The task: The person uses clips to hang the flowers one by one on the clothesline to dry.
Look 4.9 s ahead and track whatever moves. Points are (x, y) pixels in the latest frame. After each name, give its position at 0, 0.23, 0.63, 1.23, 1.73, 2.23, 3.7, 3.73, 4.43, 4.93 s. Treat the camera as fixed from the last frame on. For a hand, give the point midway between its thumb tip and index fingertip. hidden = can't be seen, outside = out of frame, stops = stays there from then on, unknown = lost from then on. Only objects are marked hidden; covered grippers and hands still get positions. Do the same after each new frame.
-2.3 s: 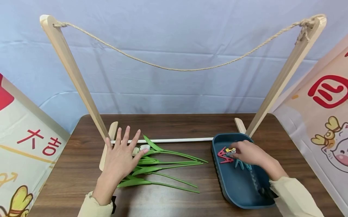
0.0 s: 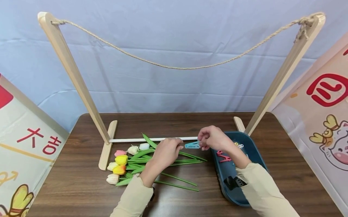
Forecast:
light blue clothespin: (192, 145) (190, 146) (190, 146) (187, 140) (199, 140) (202, 143) (191, 130) (190, 128) (163, 94) (161, 67)
white tulip: (149, 151) (149, 151) (149, 151) (149, 151) (149, 151) (155, 151) (142, 104) (142, 104) (140, 102) (140, 101)
left hand: (187, 146) (187, 146) (187, 147) (184, 141) (170, 145) (166, 149) (148, 106) stops
right hand: (204, 141) (201, 142) (199, 141) (198, 140) (209, 140) (212, 143) (201, 129) (200, 128) (175, 96) (175, 66)

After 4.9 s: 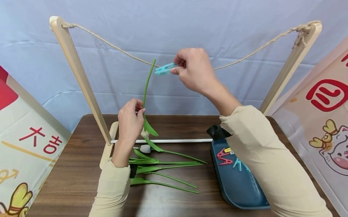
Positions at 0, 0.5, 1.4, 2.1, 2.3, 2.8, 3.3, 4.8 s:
light blue clothespin: (165, 69) (167, 63) (156, 77) (157, 77) (157, 73) stops
white tulip: (145, 101) (145, 101) (147, 97) (147, 97) (147, 97) (148, 91) stops
left hand: (148, 107) (149, 107) (151, 106) (152, 105) (152, 106) (149, 109) (149, 115) (155, 129)
right hand: (178, 69) (181, 62) (169, 76) (170, 76) (178, 79) (196, 100) (221, 129) (228, 159)

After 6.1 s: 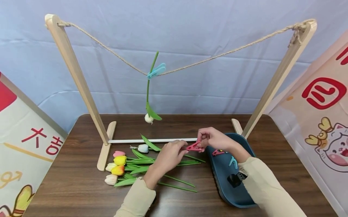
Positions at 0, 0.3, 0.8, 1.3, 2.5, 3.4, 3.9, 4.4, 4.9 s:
red clothespin: (194, 146) (188, 145) (188, 142) (198, 142) (211, 138) (193, 115) (183, 100) (178, 72) (176, 72)
pale blue tulip: (157, 150) (157, 150) (157, 150) (164, 150) (170, 116) (165, 103) (163, 102) (164, 100) (160, 102)
left hand: (192, 149) (187, 148) (184, 146) (175, 150) (173, 121) (169, 111) (167, 110) stops
right hand: (202, 144) (197, 143) (197, 141) (207, 141) (221, 136) (203, 114) (193, 98) (192, 70) (189, 69)

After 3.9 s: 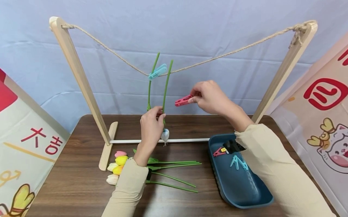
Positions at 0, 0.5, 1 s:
red clothespin: (184, 101) (178, 73) (178, 72)
right hand: (194, 99) (193, 71) (190, 70)

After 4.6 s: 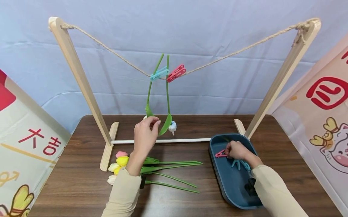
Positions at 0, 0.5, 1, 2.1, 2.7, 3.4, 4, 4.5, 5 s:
red clothespin: (221, 154) (221, 141) (201, 141) (184, 140) (198, 138) (208, 140) (214, 139) stops
yellow tulip: (158, 162) (158, 162) (158, 162) (158, 162) (158, 162) (158, 162) (157, 156) (164, 140) (173, 121)
left hand: (164, 121) (167, 125) (183, 140) (184, 142) (175, 153) (168, 158) (167, 154) (170, 138) (178, 120)
right hand: (232, 155) (233, 143) (211, 142) (196, 139) (208, 138) (218, 140) (223, 138) stops

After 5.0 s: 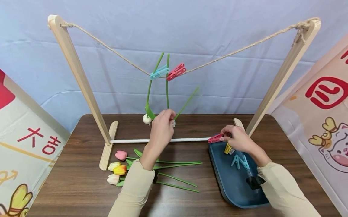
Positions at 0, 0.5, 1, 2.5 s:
red clothespin: (215, 139) (214, 136) (207, 117) (196, 65)
yellow tulip: (173, 120) (177, 109) (178, 106) (180, 104)
left hand: (178, 119) (181, 109) (182, 105) (184, 104)
right hand: (224, 137) (223, 134) (216, 117) (209, 61)

